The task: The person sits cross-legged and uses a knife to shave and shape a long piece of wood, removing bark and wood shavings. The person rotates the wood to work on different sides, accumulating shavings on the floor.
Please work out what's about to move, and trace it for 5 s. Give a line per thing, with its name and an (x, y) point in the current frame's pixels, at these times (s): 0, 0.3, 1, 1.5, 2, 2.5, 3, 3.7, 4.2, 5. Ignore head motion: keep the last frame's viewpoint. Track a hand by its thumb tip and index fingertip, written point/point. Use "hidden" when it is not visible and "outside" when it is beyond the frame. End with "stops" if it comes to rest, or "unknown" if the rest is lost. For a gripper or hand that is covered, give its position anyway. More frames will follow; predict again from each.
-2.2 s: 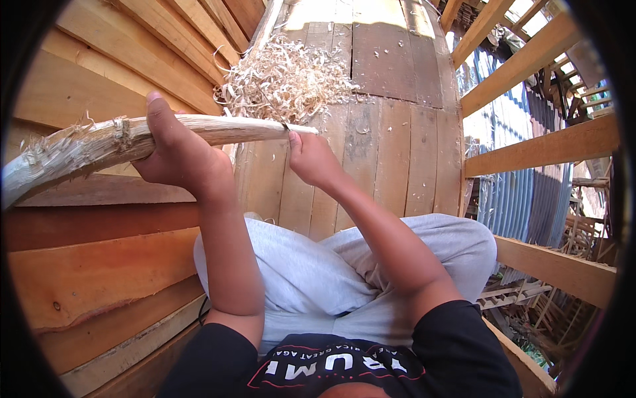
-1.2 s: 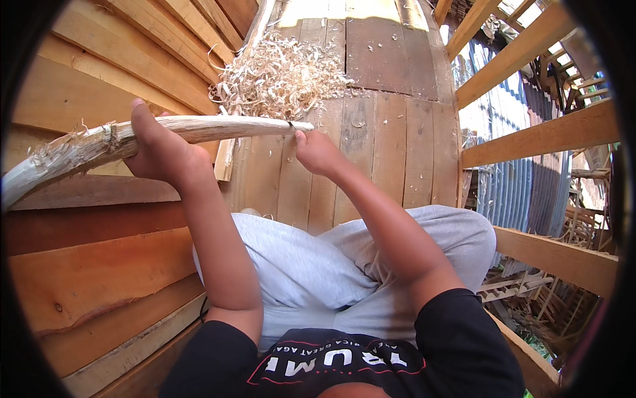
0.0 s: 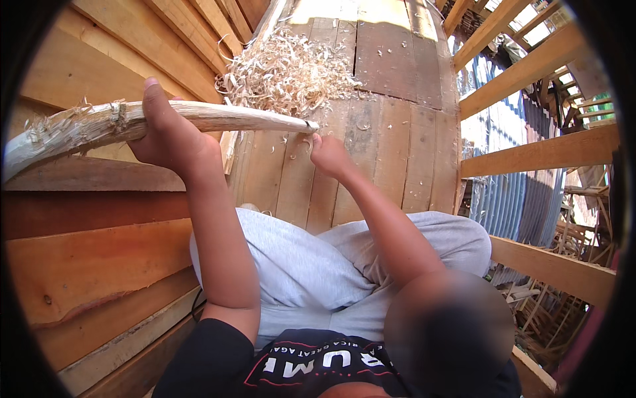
knife with dark blade: (309, 126) (285, 123) (300, 129) (298, 132) (310, 130) (310, 135) (305, 132) (301, 129) (281, 127) (282, 125)
left hand: (152, 82)/(144, 96) (157, 84)/(145, 93) (154, 91)/(143, 98) (154, 94)/(145, 101) (161, 91)/(150, 99) (162, 96)/(154, 107) (160, 93)/(148, 99) (159, 94)/(150, 100) (156, 98)/(145, 105) (155, 94)/(145, 102)
right hand: (312, 136)/(316, 155) (294, 133)/(299, 152) (306, 140)/(312, 159) (315, 148)/(323, 161) (321, 147)/(333, 157) (323, 166)/(323, 168) (316, 158)/(320, 167) (306, 141)/(314, 148) (290, 142)/(301, 150) (293, 141)/(299, 144)

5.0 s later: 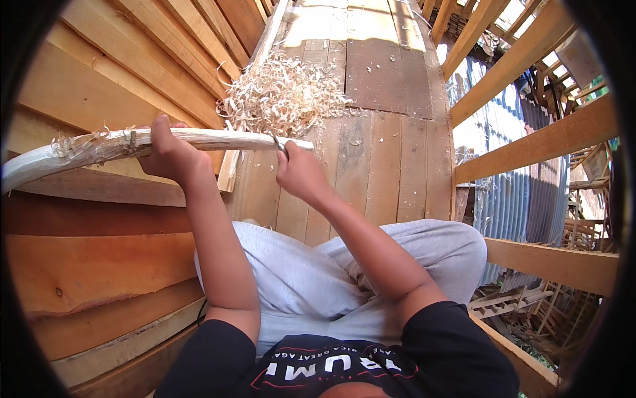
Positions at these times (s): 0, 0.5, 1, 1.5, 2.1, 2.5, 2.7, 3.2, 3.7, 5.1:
long curved piece of wood: (141, 141) (145, 142) (146, 142) (150, 137) (150, 136) (135, 154) (107, 186) (83, 215) stops
knife with dark blade: (278, 143) (302, 147) (290, 147) (290, 144) (305, 149) (321, 130) (332, 142) (308, 175) (330, 148) (387, 146)
left hand: (161, 118)/(152, 125) (164, 117)/(152, 123) (164, 117)/(149, 122) (167, 114)/(153, 121) (166, 115)/(158, 122) (157, 132)/(138, 132) (125, 161)/(105, 161) (96, 194)/(83, 193) (99, 192)/(85, 189) (100, 200)/(84, 192)
right hand: (289, 158)/(295, 160) (305, 160)/(311, 162) (296, 158)/(302, 160) (290, 156)/(299, 157) (306, 160)/(313, 163) (324, 136)/(330, 141) (352, 151)/(354, 146) (328, 167)/(324, 160) (348, 150)/(348, 138) (393, 158)/(390, 146)

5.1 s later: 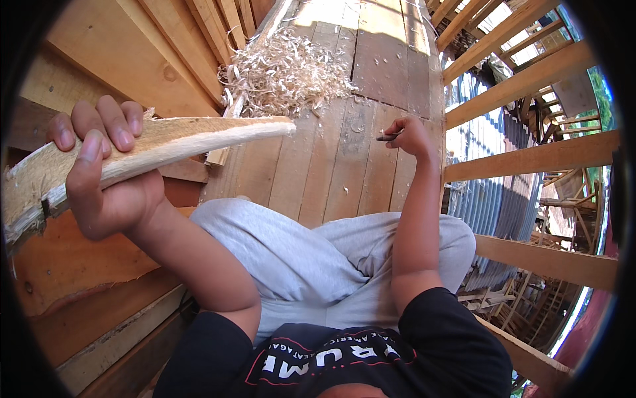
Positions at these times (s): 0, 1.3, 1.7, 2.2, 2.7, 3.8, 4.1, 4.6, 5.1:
long curved piece of wood: (66, 169) (143, 99) (151, 91) (151, 83) (160, 75) (152, 74) (163, 61) (143, 72) (152, 70)
knife with dark blade: (386, 137) (324, 119) (281, 124) (301, 126) (305, 132) (285, 111) (301, 116) (297, 130) (280, 108)
left hand: (93, 151)/(70, 138) (179, 73)/(155, 75) (181, 64)/(165, 73) (181, 50)/(156, 61) (193, 46)/(173, 44) (178, 57)/(185, 66) (185, 51)/(195, 59) (159, 59)/(181, 63) (171, 48)/(189, 63)
right hand: (390, 149)/(388, 138) (323, 122)/(325, 130) (296, 133)/(297, 148) (304, 133)/(303, 151) (308, 130)/(307, 146) (309, 127)/(305, 149) (314, 134)/(311, 150) (300, 139)/(303, 152) (296, 138)/(300, 149)

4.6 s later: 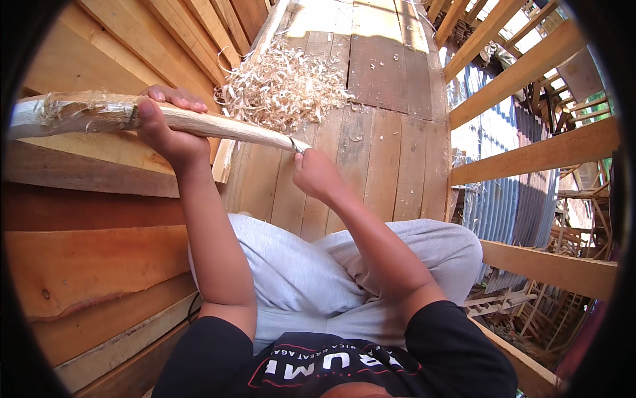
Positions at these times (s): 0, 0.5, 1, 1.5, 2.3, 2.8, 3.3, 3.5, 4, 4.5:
knife with dark blade: (294, 144) (276, 124) (289, 123) (308, 133) (292, 129) (290, 134) (295, 143) (289, 130) (296, 133) (282, 130)
left hand: (138, 102)/(164, 98) (149, 89)/(171, 97) (145, 86)/(168, 99) (146, 88)/(164, 98) (141, 99)/(163, 101) (135, 108)/(160, 104) (136, 118)/(162, 105) (138, 113)/(162, 105) (139, 113)/(163, 104) (140, 106)/(161, 107)
right hand: (296, 153)/(302, 165) (293, 152)/(299, 162) (301, 151)/(306, 162) (309, 152)/(315, 164) (301, 148)/(308, 162) (305, 155)/(312, 166) (303, 155)/(311, 167) (302, 155)/(309, 167) (308, 154)/(315, 164) (301, 154)/(312, 169)

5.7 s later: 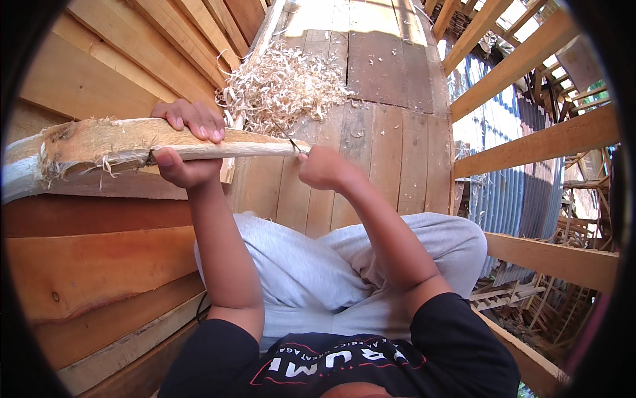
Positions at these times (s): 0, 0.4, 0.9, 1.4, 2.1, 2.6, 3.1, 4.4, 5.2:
long curved piece of wood: (154, 137) (150, 142) (140, 135) (137, 128) (147, 140) (148, 139) (167, 136) (160, 134) (156, 132)
knife with dark blade: (292, 142) (297, 146) (277, 144) (298, 144) (289, 129) (275, 123) (307, 133) (302, 134) (287, 131)
left hand: (155, 161)/(179, 120) (146, 169)/(173, 125) (132, 154)/(164, 121) (132, 137)/(161, 116) (146, 145)/(168, 121) (162, 142)/(164, 118) (191, 132)/(179, 117) (178, 123)/(176, 118) (178, 108)/(176, 116)
right hand: (307, 164)/(315, 170) (306, 166)/(312, 171) (296, 159)/(304, 169) (304, 144)/(308, 165) (305, 138)/(304, 155) (296, 136)/(297, 162) (325, 136)/(325, 152) (311, 140)/(314, 152) (311, 141)/(313, 148)

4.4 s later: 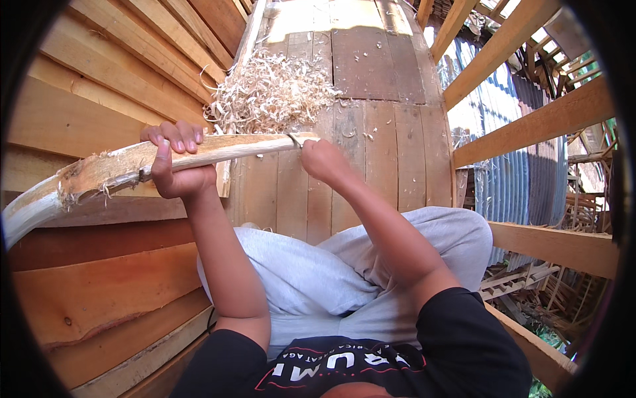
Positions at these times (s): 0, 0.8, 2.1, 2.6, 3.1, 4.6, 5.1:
knife with dark blade: (294, 139) (279, 138) (299, 139) (276, 127) (315, 136) (312, 143) (382, 112)
left hand: (163, 147)/(161, 142) (162, 132)/(162, 139) (167, 144)/(160, 138) (164, 145)/(163, 138) (172, 145)/(164, 136) (174, 139)/(165, 133) (174, 138)/(165, 134)
right hand: (304, 145)/(309, 156) (304, 146)/(308, 153) (309, 141)/(313, 157) (308, 139)/(311, 160) (324, 144)/(327, 161) (313, 137)/(318, 155) (378, 112)/(367, 126)

